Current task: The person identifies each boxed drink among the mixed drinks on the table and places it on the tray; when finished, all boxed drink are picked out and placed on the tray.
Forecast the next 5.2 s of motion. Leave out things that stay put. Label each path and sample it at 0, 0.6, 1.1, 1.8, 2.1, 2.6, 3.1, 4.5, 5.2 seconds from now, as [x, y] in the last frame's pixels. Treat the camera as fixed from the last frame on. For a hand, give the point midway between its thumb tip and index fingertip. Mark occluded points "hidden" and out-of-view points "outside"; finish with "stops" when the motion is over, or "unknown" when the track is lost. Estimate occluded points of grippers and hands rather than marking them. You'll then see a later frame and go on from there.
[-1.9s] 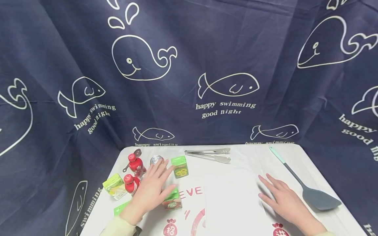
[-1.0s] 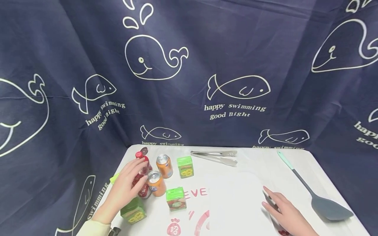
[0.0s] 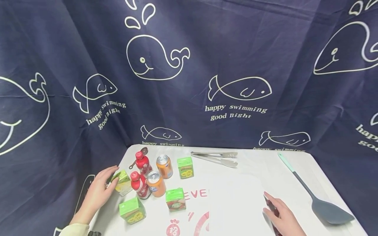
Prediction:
yellow-green drink carton: [122, 183] [123, 182] [124, 182] [124, 182] [124, 181] [124, 182] [123, 181] [125, 162] [142, 158]
left hand: [121, 174] [119, 177] [119, 178] [120, 180] [119, 180] [119, 180] [117, 179] [119, 161] [136, 155]

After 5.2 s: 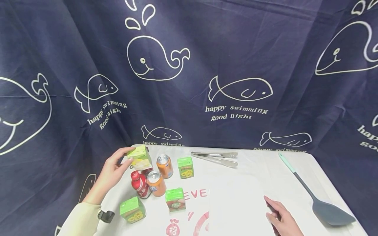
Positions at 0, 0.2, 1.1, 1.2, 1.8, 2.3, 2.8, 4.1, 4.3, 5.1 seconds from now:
yellow-green drink carton: [140, 159] [147, 158] [178, 162] [182, 163] [198, 167] [208, 168] [218, 172] [242, 183] [245, 184] [248, 184]
left hand: [137, 155] [144, 154] [178, 158] [182, 159] [199, 164] [209, 165] [219, 168] [245, 178] [247, 179] [249, 179]

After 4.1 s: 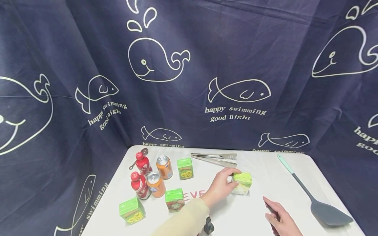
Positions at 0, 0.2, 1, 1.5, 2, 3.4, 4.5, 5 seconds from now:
left hand: [244, 178] [246, 179] [249, 179] [249, 179] [238, 179] [191, 188] [155, 195] [136, 201]

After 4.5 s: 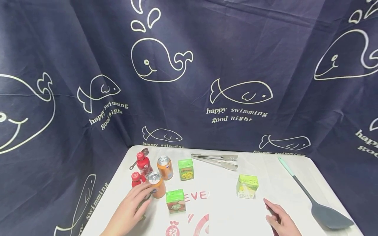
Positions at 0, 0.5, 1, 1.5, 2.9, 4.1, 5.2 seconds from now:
green lemon tea carton: [132, 211] [132, 211] [132, 211] [132, 211] [145, 202] [192, 193] [231, 201]
left hand: [156, 196] [136, 201] [132, 209] [131, 210] [143, 200] [193, 190] [234, 197]

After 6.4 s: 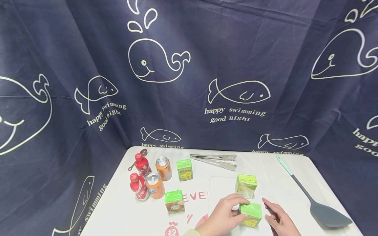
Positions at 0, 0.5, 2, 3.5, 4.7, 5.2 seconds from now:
left hand: [254, 210] [255, 210] [234, 206] [178, 201] stops

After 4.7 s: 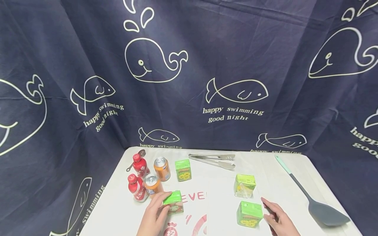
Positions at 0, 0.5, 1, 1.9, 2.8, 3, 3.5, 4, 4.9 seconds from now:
green and brown drink carton: [174, 202] [174, 202] [178, 201] [198, 188] [220, 183] stops
left hand: [175, 200] [175, 200] [179, 198] [200, 184] [223, 178] [224, 178] [224, 176] [224, 176] [200, 165]

